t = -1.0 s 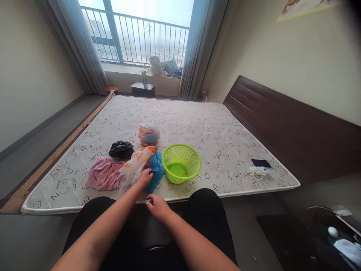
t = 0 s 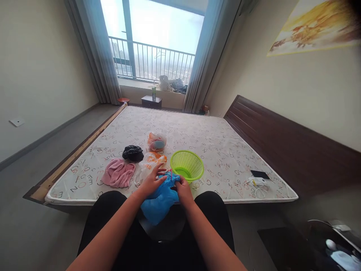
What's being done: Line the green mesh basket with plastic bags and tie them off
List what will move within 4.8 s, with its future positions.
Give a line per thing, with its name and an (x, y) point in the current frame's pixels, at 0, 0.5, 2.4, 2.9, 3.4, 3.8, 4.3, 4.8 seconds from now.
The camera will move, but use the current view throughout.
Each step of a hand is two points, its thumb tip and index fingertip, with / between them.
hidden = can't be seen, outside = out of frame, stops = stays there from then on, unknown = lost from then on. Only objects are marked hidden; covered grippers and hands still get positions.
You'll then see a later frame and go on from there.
blue drawstring plastic bag: (160, 199) (165, 200) (169, 189) (161, 193) (155, 202) (167, 197) (179, 203) (176, 198)
left hand: (166, 177)/(165, 164) (161, 180)/(164, 175) (166, 175)/(167, 171) (162, 171)/(162, 169) (169, 177)/(168, 182) (170, 181)/(170, 184) (170, 184)/(172, 176) (170, 183)/(173, 180)
right hand: (173, 178)/(171, 177) (186, 173)/(187, 171) (157, 215)/(146, 209) (165, 194)/(162, 179) (171, 187)/(167, 188) (205, 169)/(207, 167) (205, 174)/(204, 169) (181, 184)/(190, 165)

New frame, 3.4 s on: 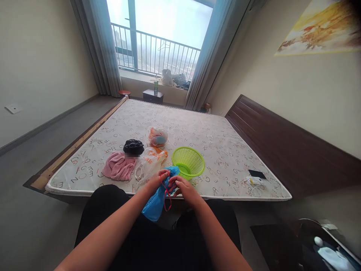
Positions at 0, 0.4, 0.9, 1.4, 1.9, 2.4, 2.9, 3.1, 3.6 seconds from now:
blue drawstring plastic bag: (160, 196) (171, 192) (184, 198) (179, 193) (170, 190) (167, 197) (169, 192) (176, 184) (166, 189)
left hand: (172, 173)/(170, 177) (172, 176)/(172, 179) (172, 179)/(174, 172) (172, 178)/(175, 176) (173, 175)/(173, 174) (169, 174)/(173, 171) (158, 165)/(160, 162) (157, 164)/(159, 162) (164, 173)/(166, 171)
right hand: (174, 182)/(170, 183) (209, 166)/(211, 164) (210, 171)/(209, 166) (185, 180)/(194, 162) (187, 177)/(188, 177) (173, 195)/(174, 184) (195, 186)/(194, 185) (201, 183)/(206, 174) (183, 176)/(180, 175)

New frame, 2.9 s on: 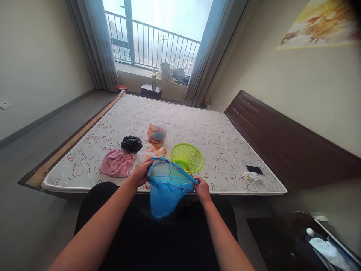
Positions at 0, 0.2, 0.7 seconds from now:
blue drawstring plastic bag: (168, 188) (175, 181) (165, 186)
left hand: (156, 161)/(158, 159) (155, 161)/(157, 158) (162, 170)/(164, 167)
right hand: (194, 182)/(193, 181) (200, 179)/(205, 170) (182, 172)/(178, 172)

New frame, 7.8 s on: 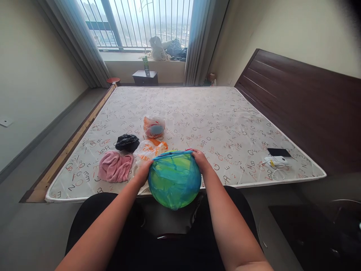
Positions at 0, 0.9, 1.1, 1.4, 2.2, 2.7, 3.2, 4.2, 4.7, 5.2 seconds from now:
blue drawstring plastic bag: (175, 178) (175, 182) (176, 181) (174, 180) (173, 178) (165, 191) (163, 194) (160, 196) (163, 197) (169, 186)
green mesh basket: (174, 181) (174, 185) (175, 184) (173, 182) (171, 178) (161, 186) (160, 192) (159, 193) (160, 192) (165, 182)
left hand: (156, 160)/(159, 162) (162, 168)/(164, 168) (161, 166)/(163, 166) (160, 164)/(161, 164) (160, 162)/(160, 162) (166, 189)/(167, 184) (165, 180)/(167, 175) unknown
right hand: (189, 154)/(185, 152) (187, 157)/(182, 155) (188, 156)/(183, 156) (190, 154)/(186, 152) (181, 158)/(182, 155) (168, 169)/(167, 166) (163, 177)/(162, 173) (161, 182)/(158, 172) (166, 176)/(163, 168) (180, 163)/(177, 158)

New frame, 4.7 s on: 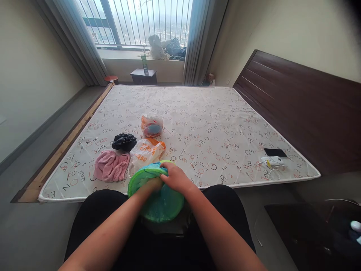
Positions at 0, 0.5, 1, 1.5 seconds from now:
blue drawstring plastic bag: (159, 196) (165, 186) (167, 178) (171, 186)
green mesh basket: (156, 192) (162, 182) (166, 174) (173, 181)
right hand: (162, 175)/(159, 167) (176, 162)/(173, 157) (182, 157)/(181, 153) (179, 157)/(177, 156)

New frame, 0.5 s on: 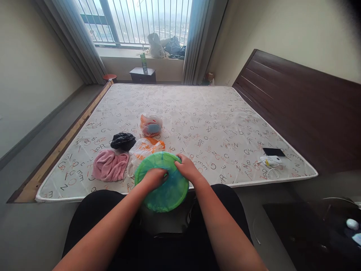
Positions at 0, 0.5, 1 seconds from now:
blue drawstring plastic bag: (165, 186) (166, 178) (171, 185)
green mesh basket: (161, 181) (166, 174) (172, 181)
right hand: (176, 162)/(173, 157) (181, 157)/(180, 152) (179, 157)/(177, 155)

